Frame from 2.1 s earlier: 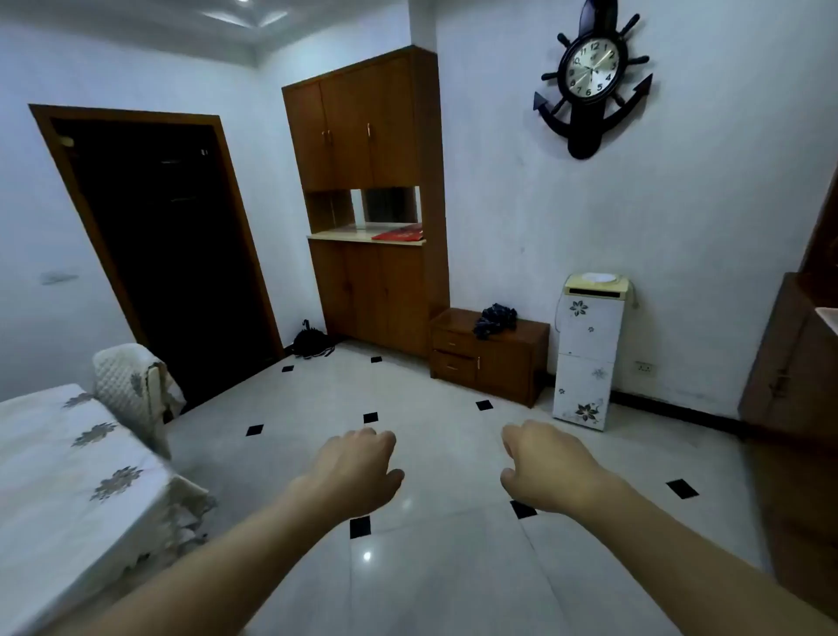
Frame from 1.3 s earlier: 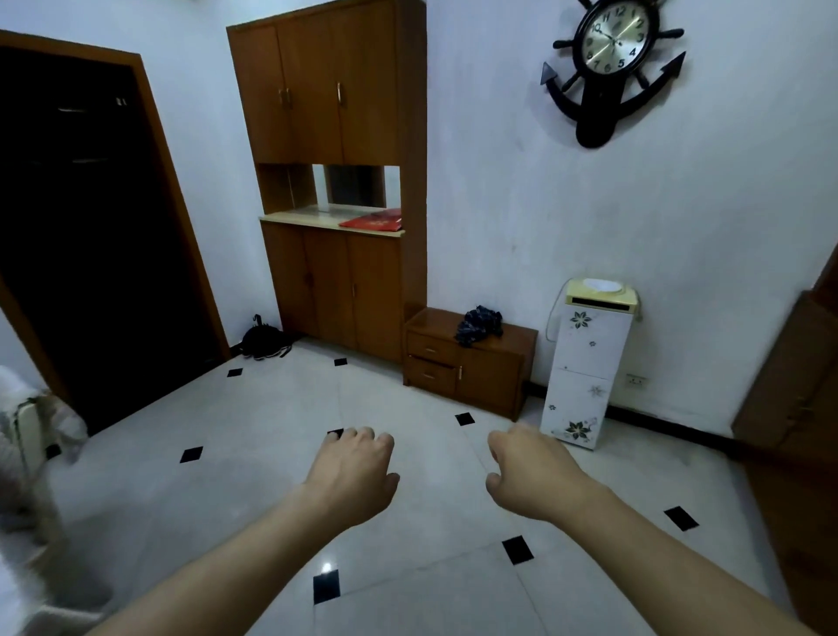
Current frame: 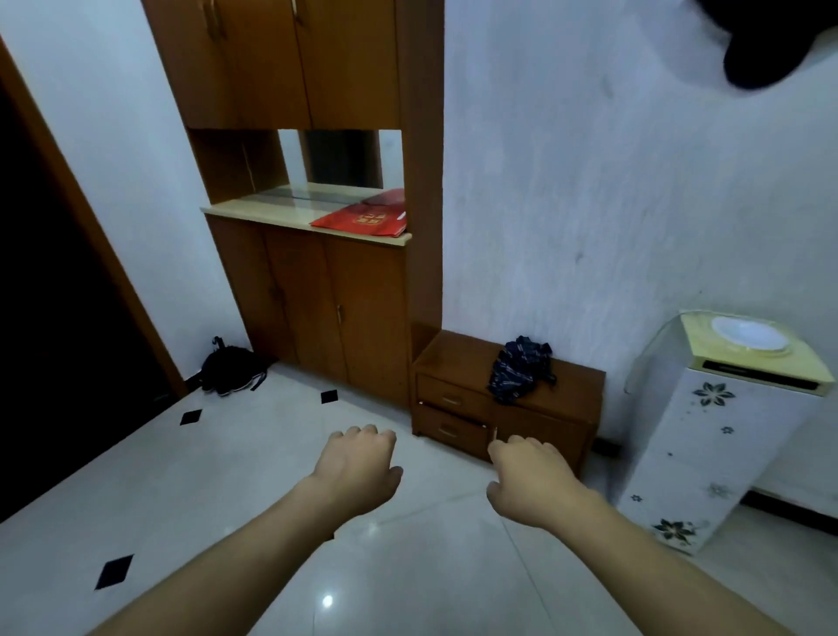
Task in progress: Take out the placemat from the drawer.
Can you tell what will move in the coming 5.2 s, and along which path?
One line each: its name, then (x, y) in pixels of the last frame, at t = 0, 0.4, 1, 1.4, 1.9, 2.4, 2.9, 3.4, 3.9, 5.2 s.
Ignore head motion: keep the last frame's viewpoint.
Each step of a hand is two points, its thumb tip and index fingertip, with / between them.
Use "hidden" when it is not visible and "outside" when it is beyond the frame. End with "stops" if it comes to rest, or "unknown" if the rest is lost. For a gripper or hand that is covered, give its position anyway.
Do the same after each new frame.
wooden drawer with metal handle: (453, 399) (453, 399) (453, 399) (453, 399) (453, 399) (454, 397) (452, 408) (442, 423) (442, 413) (442, 413)
left hand: (400, 463)/(382, 450) (429, 366)/(418, 359) (424, 319)/(419, 316) (420, 322)/(421, 320) (437, 378)/(437, 376) (444, 404)/(449, 397) (436, 421)/(439, 415) (423, 438)/(426, 434) (426, 403)/(420, 399) (422, 388)/(412, 378)
right hand: (489, 478)/(495, 463) (482, 371)/(487, 364) (459, 326)/(462, 325) (445, 327)/(448, 329) (453, 373)/(456, 375) (454, 405)/(455, 398) (448, 417)/(449, 416) (430, 439)/(433, 438) (453, 404)/(458, 412) (452, 413)/(456, 420)

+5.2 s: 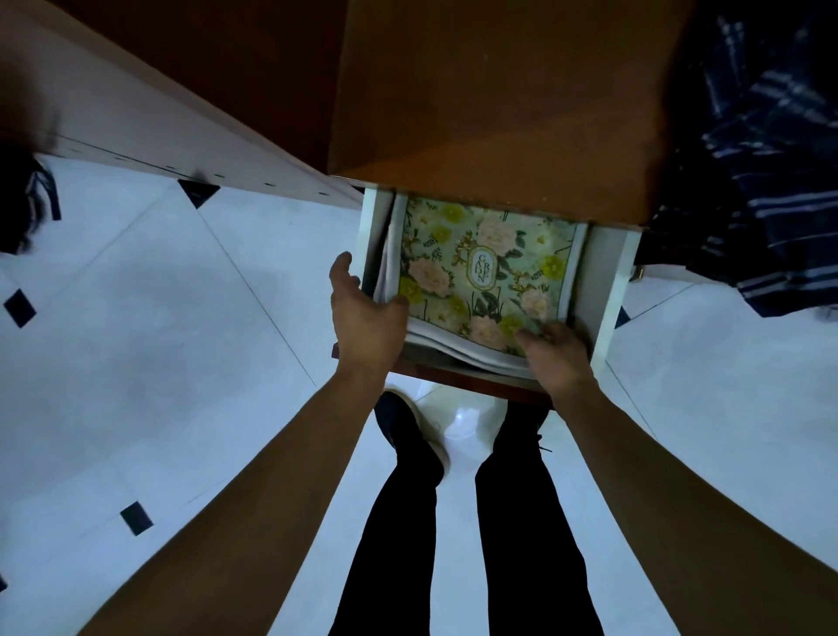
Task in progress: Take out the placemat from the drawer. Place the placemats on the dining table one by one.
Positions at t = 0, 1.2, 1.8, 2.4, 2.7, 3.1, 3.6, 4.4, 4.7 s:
green placemat with pink and yellow flowers: (482, 269) (460, 402) hidden hidden hidden hidden outside outside outside
left hand: (400, 297)/(348, 254) (312, 447)/(318, 450) unknown
right hand: (517, 331)/(528, 324) (565, 454)/(574, 448) unknown

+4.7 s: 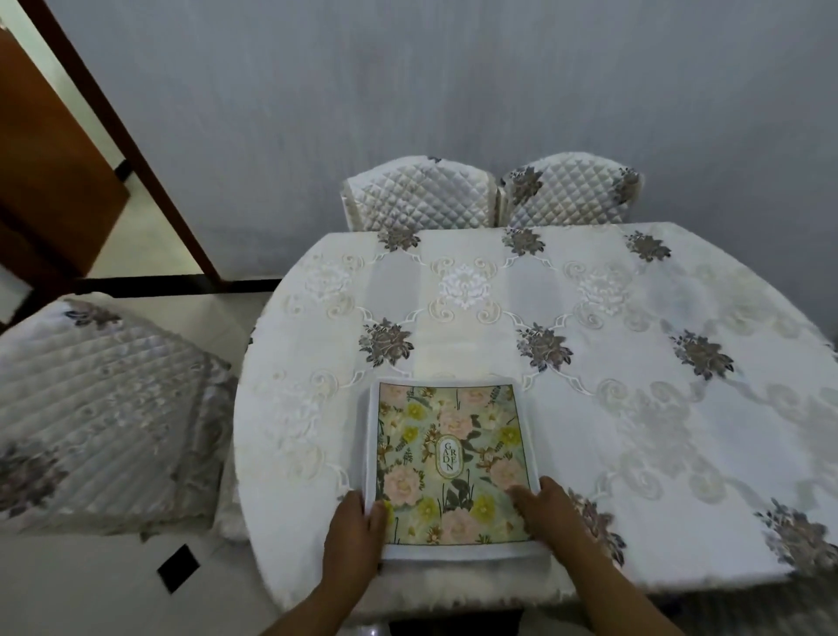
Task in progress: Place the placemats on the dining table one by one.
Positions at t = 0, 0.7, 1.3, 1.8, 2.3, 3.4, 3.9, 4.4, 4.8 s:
green placemat with pink and yellow flowers: (449, 458) (450, 459) (498, 447) (836, 557) outside (732, 443) stops
left hand: (379, 500)/(372, 514) (375, 475)/(372, 481) (420, 435)/(417, 450) (732, 534)/(715, 549) outside (689, 453)/(689, 465) (734, 489)/(706, 461) (720, 499)/(689, 469) (691, 394)/(673, 370)
right hand: (510, 483)/(524, 493) (526, 469)/(536, 479) (592, 454)/(599, 472) outside outside (813, 438)/(823, 454) (781, 471)/(768, 449) (790, 479)/(771, 446) (696, 398)/(682, 368)

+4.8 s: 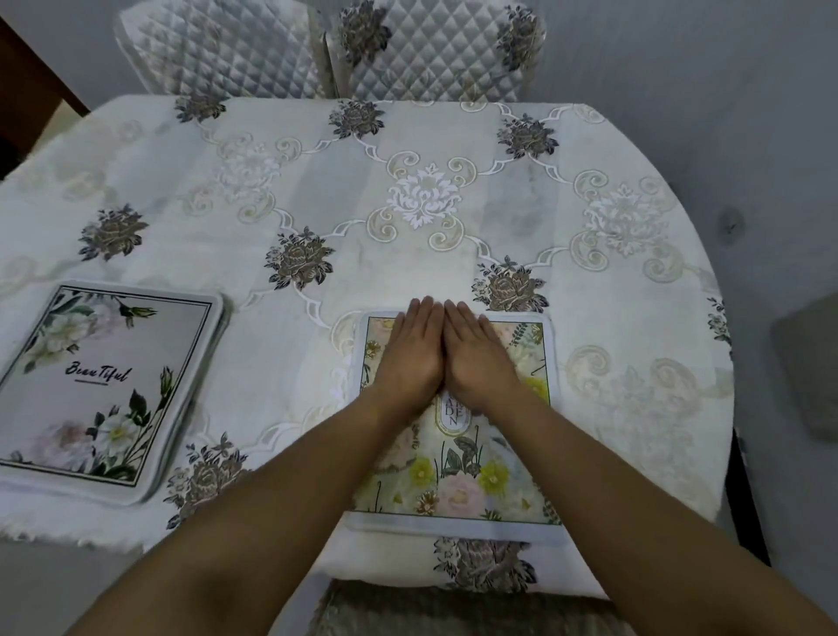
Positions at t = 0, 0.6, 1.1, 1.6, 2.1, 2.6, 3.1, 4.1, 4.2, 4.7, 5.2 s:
white rose placemat with script lettering: (98, 378) (98, 378) (98, 378) (98, 378) (93, 377) (45, 384) (205, 477) outside outside outside outside
left hand: (437, 341)/(433, 306) (395, 360)/(372, 323) (383, 466)/(357, 416) (73, 423)/(45, 404) outside outside outside outside outside outside outside
right hand: (443, 347)/(446, 305) (513, 365)/(534, 330) (511, 454)/(531, 421) (238, 475)/(261, 444) (146, 412)/(137, 427) (127, 394)/(112, 416) (374, 518)/(368, 550) outside outside outside outside

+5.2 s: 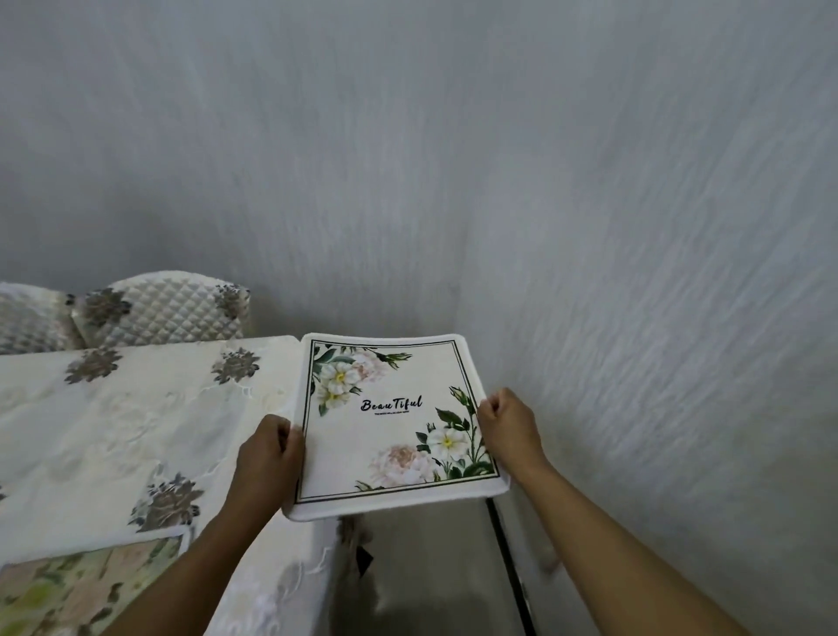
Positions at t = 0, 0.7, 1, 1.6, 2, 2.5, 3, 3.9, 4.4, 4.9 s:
white rose placemat with script lettering: (392, 412) (331, 289) (301, 264) (227, 234) (161, 257) (138, 343) (162, 398) (176, 421) stops
left hand: (296, 428)/(290, 442) (279, 314)/(282, 321) (257, 284)/(262, 291) (200, 244)/(208, 248) (184, 257)/(195, 260) (195, 322)/(205, 318) (215, 351)/(219, 345) (189, 363)/(192, 380) (208, 368)/(216, 387) (175, 429)/(178, 453)
right hand: (488, 404)/(488, 417) (383, 263)/(388, 269) (344, 239)/(350, 244) (260, 209)/(266, 213) (162, 219)/(172, 219) (82, 298)/(92, 296) (79, 377)/(83, 372) (182, 363)/(174, 382) (150, 370)/(135, 394) (135, 432)/(116, 464)

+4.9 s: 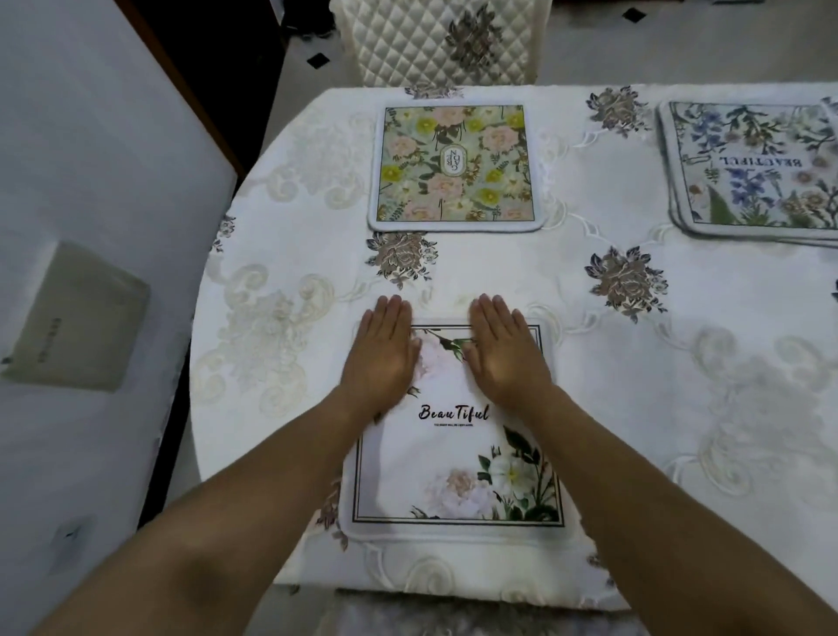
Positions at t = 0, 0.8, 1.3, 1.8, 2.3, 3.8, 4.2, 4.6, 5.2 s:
wildflower placemat with capital lettering: (759, 164) (759, 164) (759, 164) (759, 164) (759, 164) (774, 166) outside outside outside
left hand: (413, 338)/(402, 305) (396, 501)/(362, 463) (626, 504)/(596, 486) (824, 517)/(771, 489) outside (730, 214)/(691, 225) outside outside outside
right hand: (469, 343)/(478, 307) (523, 505)/(540, 464) outside outside outside outside outside outside unknown

